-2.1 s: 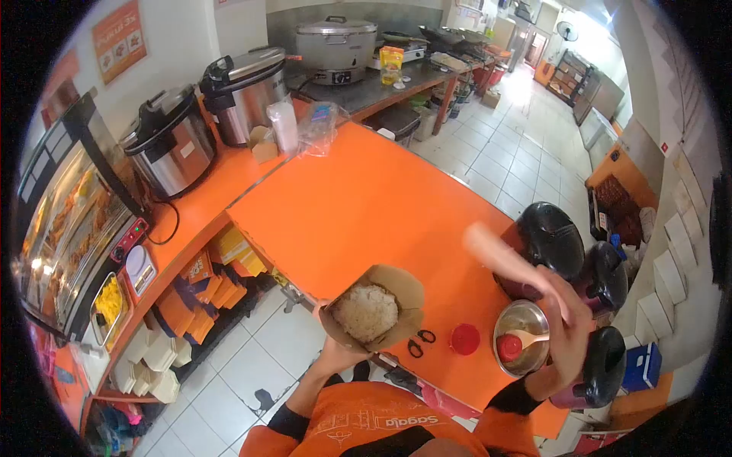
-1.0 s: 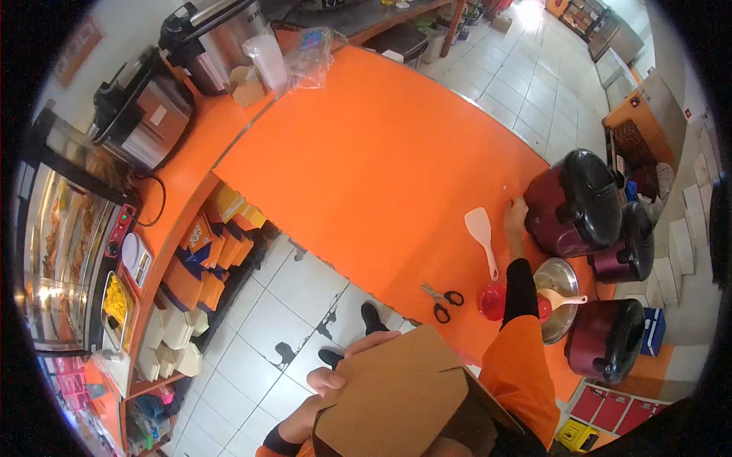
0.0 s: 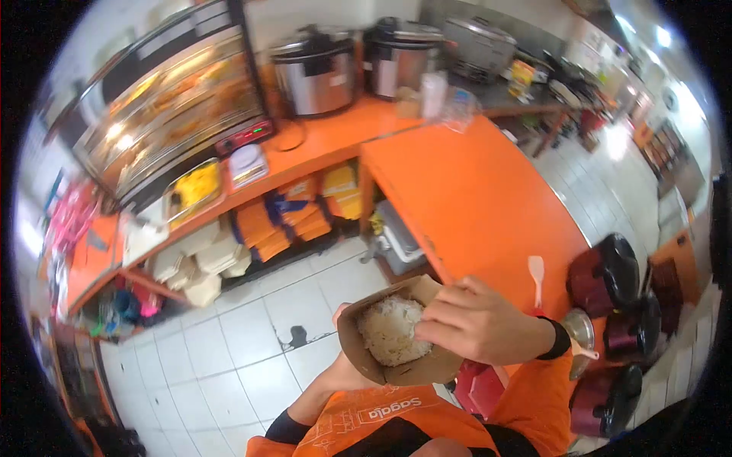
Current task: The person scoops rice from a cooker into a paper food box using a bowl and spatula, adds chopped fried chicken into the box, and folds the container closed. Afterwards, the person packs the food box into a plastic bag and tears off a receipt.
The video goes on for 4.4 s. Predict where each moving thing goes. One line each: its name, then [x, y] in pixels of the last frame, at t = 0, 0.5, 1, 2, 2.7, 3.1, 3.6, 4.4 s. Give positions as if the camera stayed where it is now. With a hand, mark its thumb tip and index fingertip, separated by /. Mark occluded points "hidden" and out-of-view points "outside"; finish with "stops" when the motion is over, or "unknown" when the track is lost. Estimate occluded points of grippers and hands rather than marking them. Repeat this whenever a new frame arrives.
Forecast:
brown paper food box with rice: [398, 331] [241, 401] [154, 386] [82, 362] [73, 350] [64, 296] [79, 236] [95, 234]
left hand: [407, 375]/[383, 304] [165, 432]/[174, 381] [106, 399]/[102, 358] unknown
right hand: [442, 342]/[439, 334] [193, 400]/[184, 404] [98, 352]/[80, 344] [48, 332]/[46, 337] [44, 319]/[43, 319] [47, 263]/[45, 262] [60, 200]/[60, 198] [79, 208]/[77, 201]

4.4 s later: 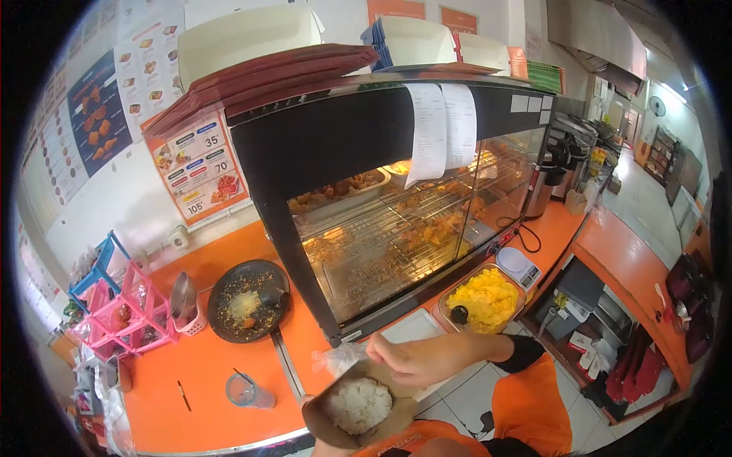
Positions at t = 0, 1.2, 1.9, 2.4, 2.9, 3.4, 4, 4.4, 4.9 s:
brown paper food box with rice: [359, 406] [516, 249] [516, 249] [523, 240] [519, 244] stops
left hand: [358, 417]/[318, 385] [520, 312]/[503, 285] [531, 305]/[511, 293] [521, 316]/[506, 305] [399, 363]/[394, 358] [432, 363]/[432, 352] [478, 337]/[475, 324] [483, 296]/[485, 293] [536, 277]/[535, 272]
right hand: [390, 377]/[384, 363] [534, 241]/[528, 242] [533, 273]/[537, 266] [538, 234]/[537, 224] [523, 260]/[521, 247] [426, 348]/[409, 350] [467, 294]/[453, 288] [494, 269]/[479, 265] [543, 218]/[518, 220]

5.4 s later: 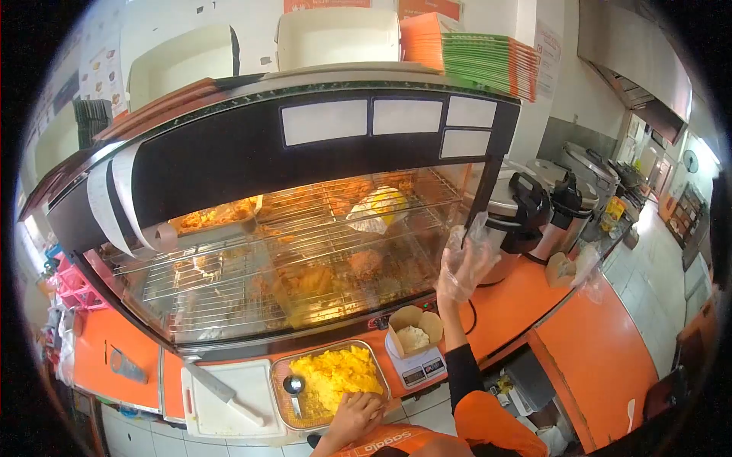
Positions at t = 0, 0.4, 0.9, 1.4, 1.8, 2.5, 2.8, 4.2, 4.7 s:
sliding glass door of the food warmer: [194, 280] [194, 280] [192, 294] [292, 266] [336, 268] stops
left hand: [382, 413]/[381, 404] [265, 379]/[256, 369] [154, 318]/[128, 309] [229, 333]/[198, 298] [209, 354]/[189, 324] [196, 392]/[178, 367] [199, 394]/[182, 369] [199, 403]/[186, 379] [226, 403]/[220, 379]
right hand: [452, 252]/[473, 240] [445, 246]/[459, 241] [458, 246]/[480, 246] [266, 348]/[303, 312] [170, 306]/[161, 267] [230, 187]/[238, 173] [217, 197]/[223, 184] [233, 224]/[230, 210] [311, 310]/[291, 299]

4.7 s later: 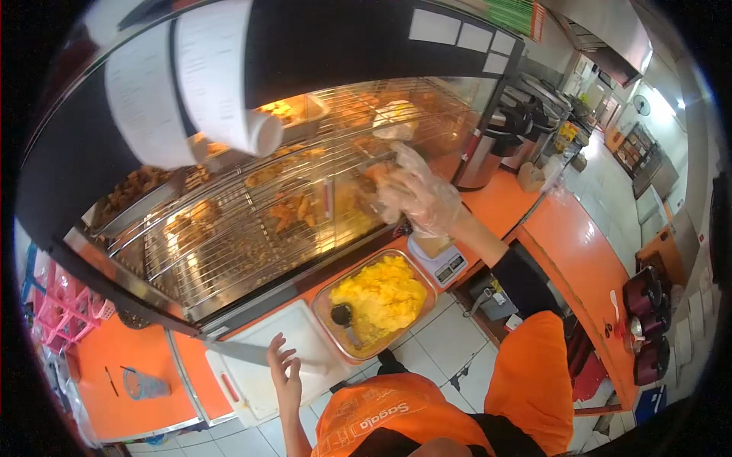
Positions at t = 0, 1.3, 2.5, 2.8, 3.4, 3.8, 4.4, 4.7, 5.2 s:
white-handled kitchen knife: [263, 356] [263, 356] [263, 356] [261, 357] [266, 382] [279, 379] [273, 380] [281, 379] [270, 382]
fried chicken piece: [381, 175] [433, 216] [267, 380] stops
left hand: [296, 362]/[280, 336] [374, 321]/[362, 301] [255, 423]/[244, 414] [265, 402]/[254, 394] [233, 392]/[227, 388] [232, 360]/[225, 360] [230, 365]/[221, 364] [229, 364]/[223, 365] [230, 368]/[239, 381]
right hand: [401, 202]/[383, 193] [438, 220]/[434, 217] [267, 386]/[255, 383] [289, 374]/[274, 357] [303, 385]/[298, 369] [305, 382]/[302, 364] [310, 374]/[295, 373] [314, 373]/[302, 372] [306, 376]/[293, 373]

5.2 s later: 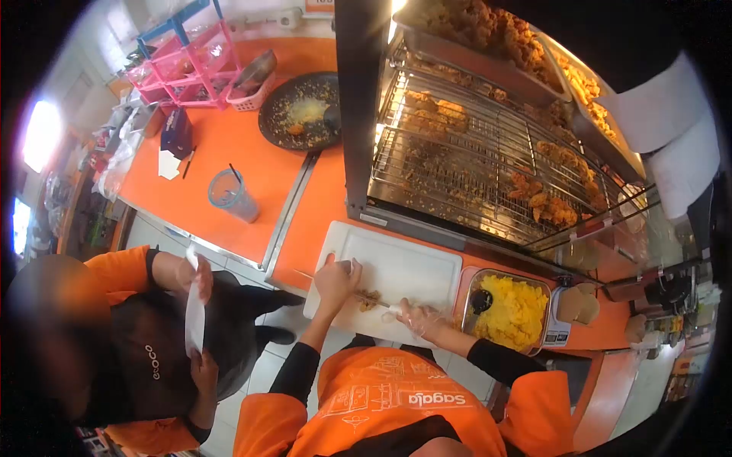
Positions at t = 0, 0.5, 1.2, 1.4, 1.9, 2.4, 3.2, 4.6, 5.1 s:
white-handled kitchen knife: [375, 302] [385, 279] [379, 260] stops
fried chicken piece: [368, 300] [368, 300] [367, 308] [368, 307] [369, 309] [367, 307] [361, 307] [422, 309] [582, 312]
left hand: [353, 260]/[346, 275] [351, 266]/[343, 272] [360, 322]/[353, 312] [360, 323]/[353, 311] [360, 322]/[357, 311] [359, 322]/[357, 312] [358, 325]/[352, 317] [430, 327]/[423, 323] [589, 327]/[592, 321]
right hand: [405, 321]/[396, 308] [406, 299]/[415, 289] [379, 301]/[371, 288] [377, 300]/[375, 290] [406, 326]/[402, 316] [412, 313]/[406, 305] [366, 290]/[363, 287] [447, 316]/[447, 313] [599, 325]/[602, 314]

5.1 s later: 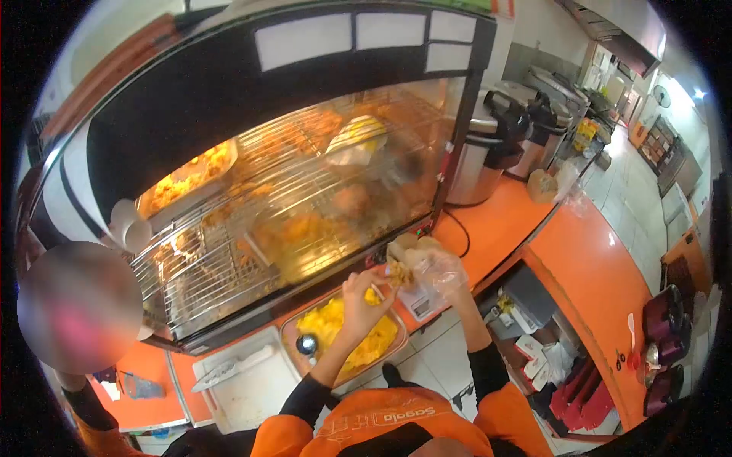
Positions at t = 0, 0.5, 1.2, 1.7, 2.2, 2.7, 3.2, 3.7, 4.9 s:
brown paper food box with rice: [409, 256] [409, 256] [409, 256] [420, 253] [384, 279] [263, 361] [272, 371] [262, 372] [198, 443]
fried chicken piece: [397, 274] [408, 269] [408, 269] [397, 282] [384, 296] [256, 370] [265, 378] [262, 381] [198, 448]
long paper receipt: [156, 447] [156, 447] [156, 447] [156, 447] [156, 447] [156, 447] [172, 358] hidden [45, 304]
left hand: [390, 292]/[382, 286] [383, 301]/[376, 291] [326, 356]/[326, 351] [314, 345]/[302, 328] [263, 372]/[248, 367] [248, 391]/[223, 376] [214, 378]/[205, 372] unknown
right hand: [416, 272]/[416, 256] [420, 240]/[418, 234] [425, 300]/[413, 302] [436, 235]/[444, 225] [396, 258]/[404, 250] [263, 341]/[272, 339] [277, 352]/[282, 348] [268, 362]/[267, 350] [102, 235]/[76, 200]

